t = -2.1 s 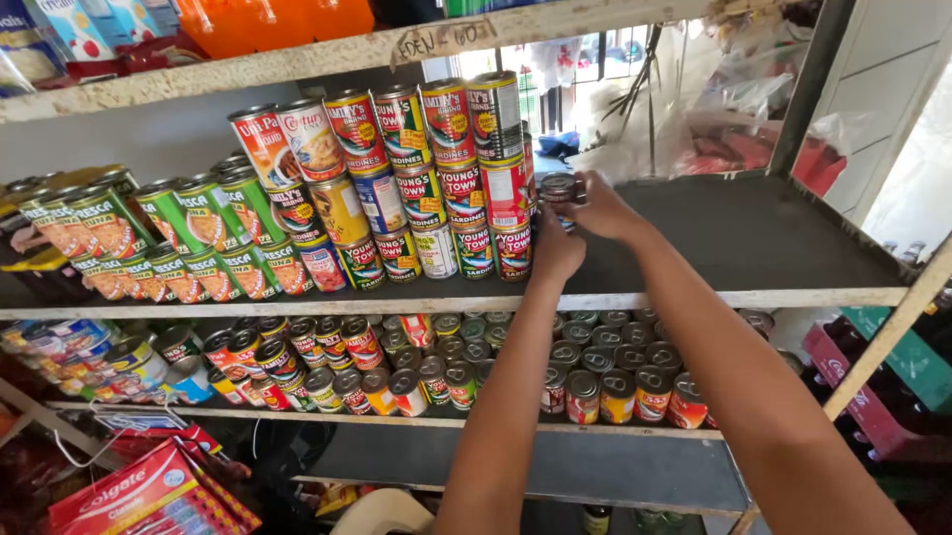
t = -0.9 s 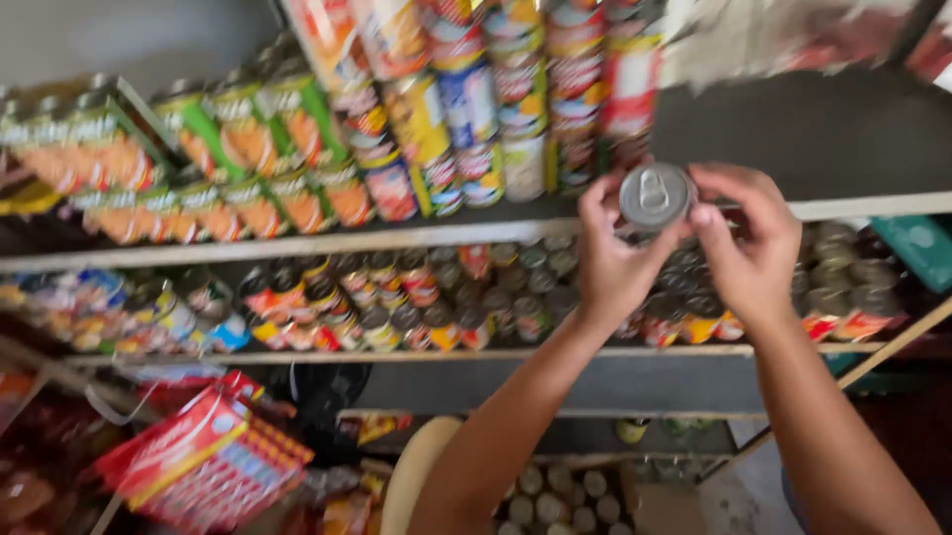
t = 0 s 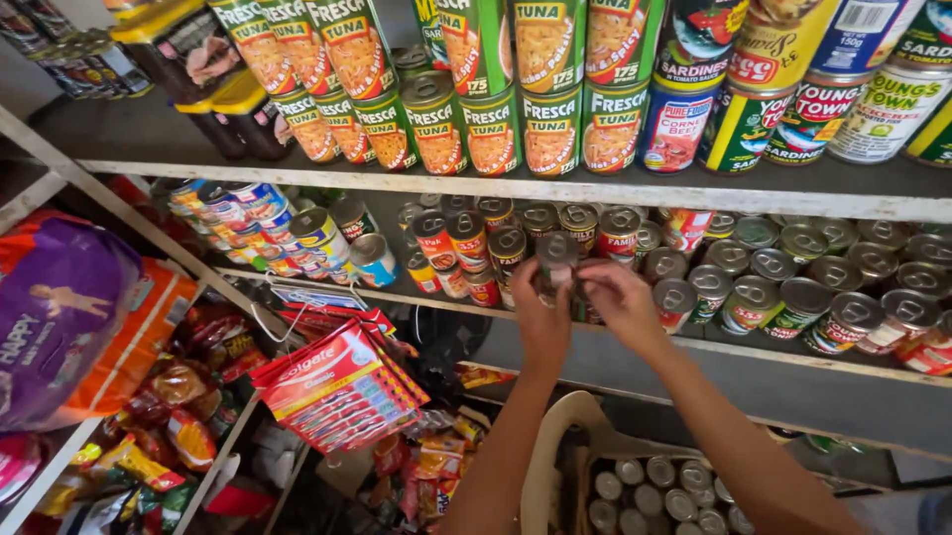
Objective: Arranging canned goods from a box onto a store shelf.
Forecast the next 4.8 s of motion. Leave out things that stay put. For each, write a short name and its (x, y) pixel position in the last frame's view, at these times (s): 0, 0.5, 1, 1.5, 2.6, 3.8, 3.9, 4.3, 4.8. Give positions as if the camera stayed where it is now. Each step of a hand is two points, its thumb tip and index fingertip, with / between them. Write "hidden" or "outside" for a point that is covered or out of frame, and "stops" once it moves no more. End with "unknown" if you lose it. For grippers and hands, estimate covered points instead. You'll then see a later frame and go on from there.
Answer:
yellow and red Argentina can: hidden hidden hidden hidden (776, 531) outside outside outside outside
left hand: (570, 283)/(538, 258) (561, 283)/(549, 281) (565, 304)/(562, 291) (705, 405)/(707, 388) outside/(755, 507) outside outside outside outside
right hand: (589, 287)/(583, 274) (575, 299)/(568, 279) (595, 311)/(579, 291) (724, 428)/(714, 398) outside/(778, 512) outside outside outside outside

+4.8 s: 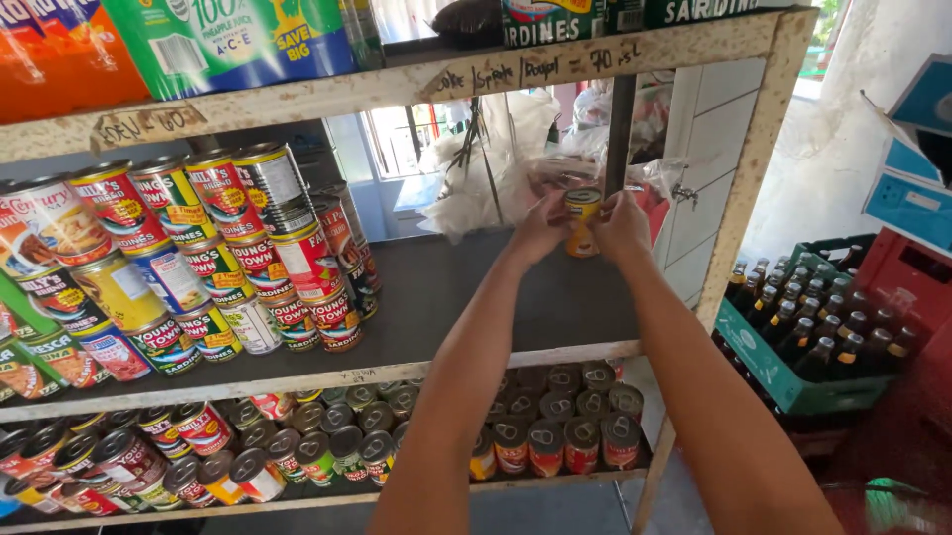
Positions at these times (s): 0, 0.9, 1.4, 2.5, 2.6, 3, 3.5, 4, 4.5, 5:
yellow and red Argentina can: (582, 221) (592, 222) (585, 222) hidden hidden hidden hidden hidden (593, 193) (593, 193)
yellow and red Argentina can: hidden hidden hidden hidden hidden hidden outside outside (491, 400) (572, 255)
left hand: (573, 228)/(571, 194) (573, 233)/(575, 221) (564, 237)/(577, 220) outside outside outside outside outside (497, 455)/(486, 389) (575, 277)/(552, 214)
right hand: (589, 219)/(612, 208) (609, 220)/(615, 181) (594, 234)/(588, 209) outside/(376, 529) outside outside outside outside (529, 429)/(537, 395) (590, 251)/(606, 247)

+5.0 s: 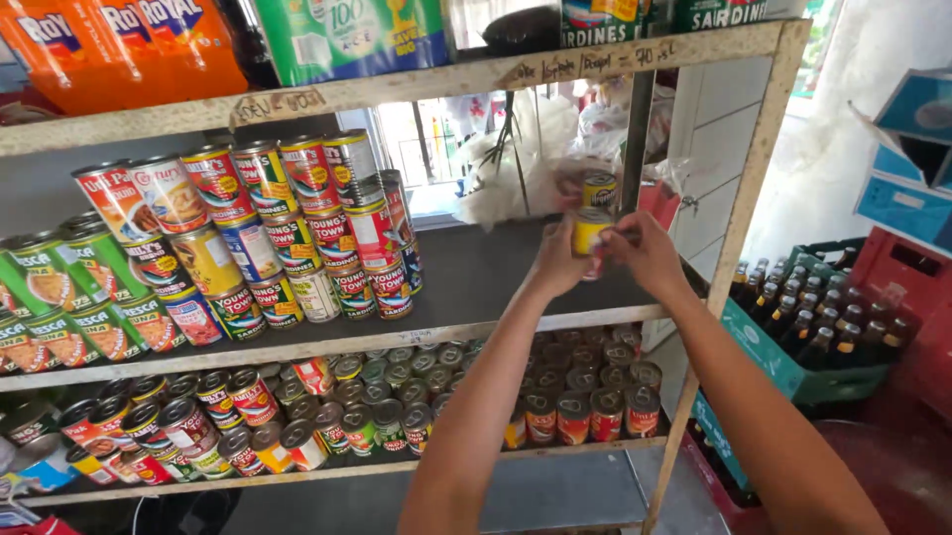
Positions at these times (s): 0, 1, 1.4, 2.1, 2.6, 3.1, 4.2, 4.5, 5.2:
yellow and red Argentina can: (592, 241) (570, 213) (578, 202) (578, 182) stops
yellow and red Argentina can: hidden hidden hidden hidden hidden hidden outside outside (551, 203)
left hand: (594, 260)/(574, 208) (563, 227)/(551, 224) (580, 223)/(564, 201) (596, 223)/(600, 211) (493, 347)/(496, 323) outside outside outside (556, 217)/(543, 189)
right hand: (608, 238)/(621, 234) (591, 231)/(590, 219) (597, 240)/(587, 220) (587, 218)/(581, 207) (513, 349)/(502, 324) outside outside outside/(433, 534) (559, 203)/(564, 182)

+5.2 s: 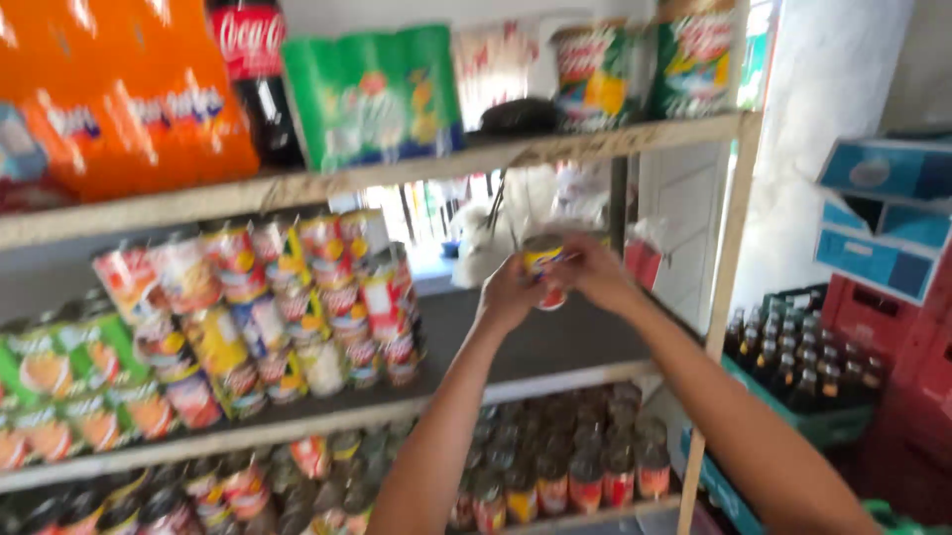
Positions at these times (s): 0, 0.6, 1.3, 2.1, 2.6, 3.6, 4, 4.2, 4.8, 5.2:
yellow and red Argentina can: (546, 270) (537, 265) (537, 264) (538, 259) (544, 251) stops
yellow and orange Argentina can: hidden hidden hidden hidden hidden hidden outside outside (576, 457) (547, 237)
left hand: (552, 283)/(537, 259) (537, 276)/(525, 262) (544, 281)/(524, 254) (547, 283)/(535, 268) (524, 299)/(510, 266) outside outside outside (563, 494)/(555, 451) (568, 259)/(538, 238)
right hand: (553, 271)/(555, 252) (543, 254)/(542, 244) (555, 279)/(551, 272) (561, 295)/(547, 275) (526, 286)/(516, 274) outside outside outside (561, 457)/(568, 403) (568, 225)/(564, 228)

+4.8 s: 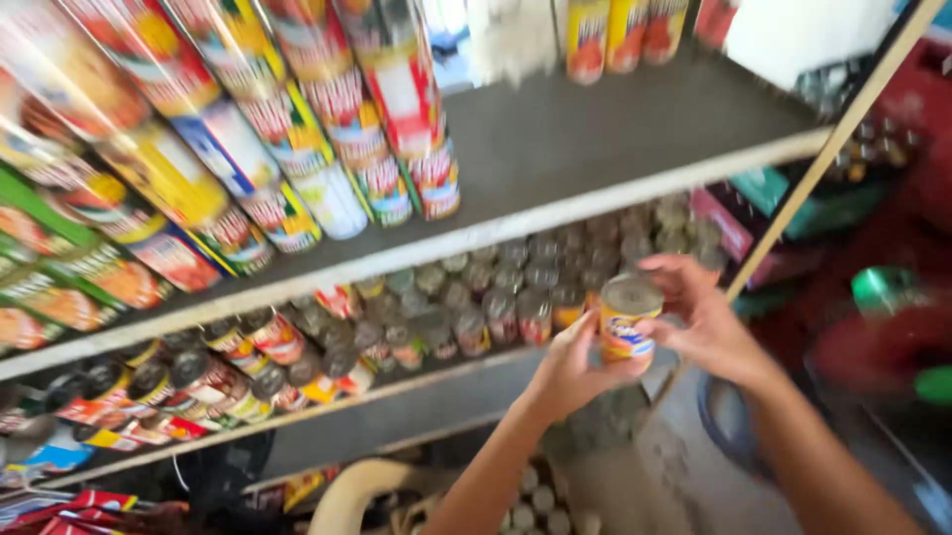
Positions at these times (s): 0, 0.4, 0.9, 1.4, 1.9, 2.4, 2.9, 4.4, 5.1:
yellow and orange Argentina can: (629, 318) (616, 29) (536, 56) (543, 71) (547, 52) stops
yellow and orange Argentina can: hidden hidden hidden hidden hidden hidden hidden (493, 449) (592, 97)
left hand: (639, 367)/(621, 320) (683, 63)/(629, 27) (562, 80)/(529, 63) (560, 85)/(532, 77) (577, 66)/(572, 54) (505, 224)/(496, 212) (435, 458)/(434, 452) (467, 460)/(483, 434) (631, 133)/(587, 82)
right hand: (636, 329)/(640, 266) (678, 2)/(663, 9) (571, 32)/(575, 11) (583, 53)/(571, 30) (592, 76)/(586, 65) (530, 225)/(511, 214) (445, 469)/(440, 458) (499, 469)/(487, 425) (647, 97)/(640, 49)

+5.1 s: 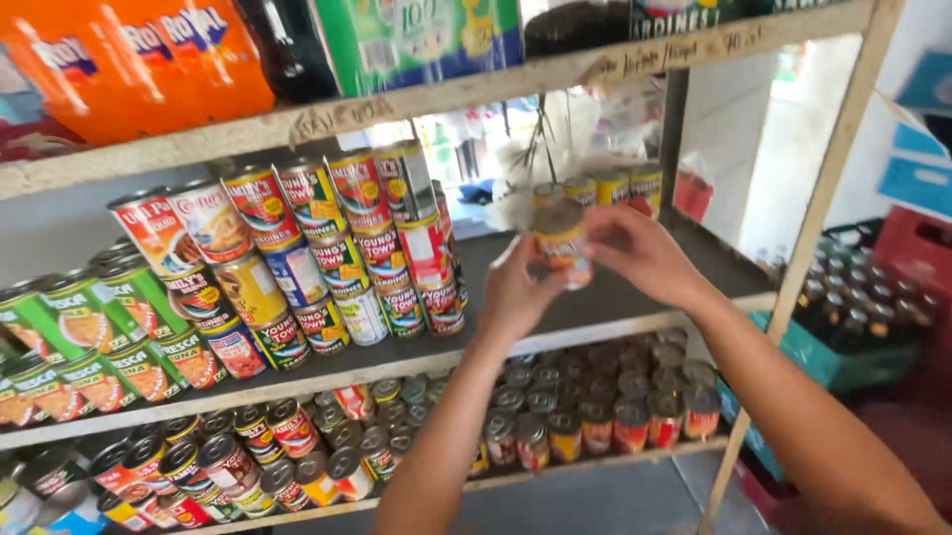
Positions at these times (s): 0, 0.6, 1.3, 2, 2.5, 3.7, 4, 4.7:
yellow and orange Argentina can: (562, 245) (520, 231) (523, 225) (521, 213) (521, 213) hidden hidden hidden
yellow Argentina can: hidden hidden hidden hidden hidden hidden outside (590, 494)
left hand: (575, 274)/(547, 239) (536, 236)/(512, 226) (516, 226)/(518, 236) (536, 235)/(530, 228) (511, 330)/(512, 318) outside outside (576, 533)/(569, 486)
right hand: (591, 251)/(585, 219) (540, 230)/(541, 228) (544, 240)/(545, 222) (542, 238)/(543, 222) (531, 330)/(523, 317) outside outside (593, 524)/(594, 495)

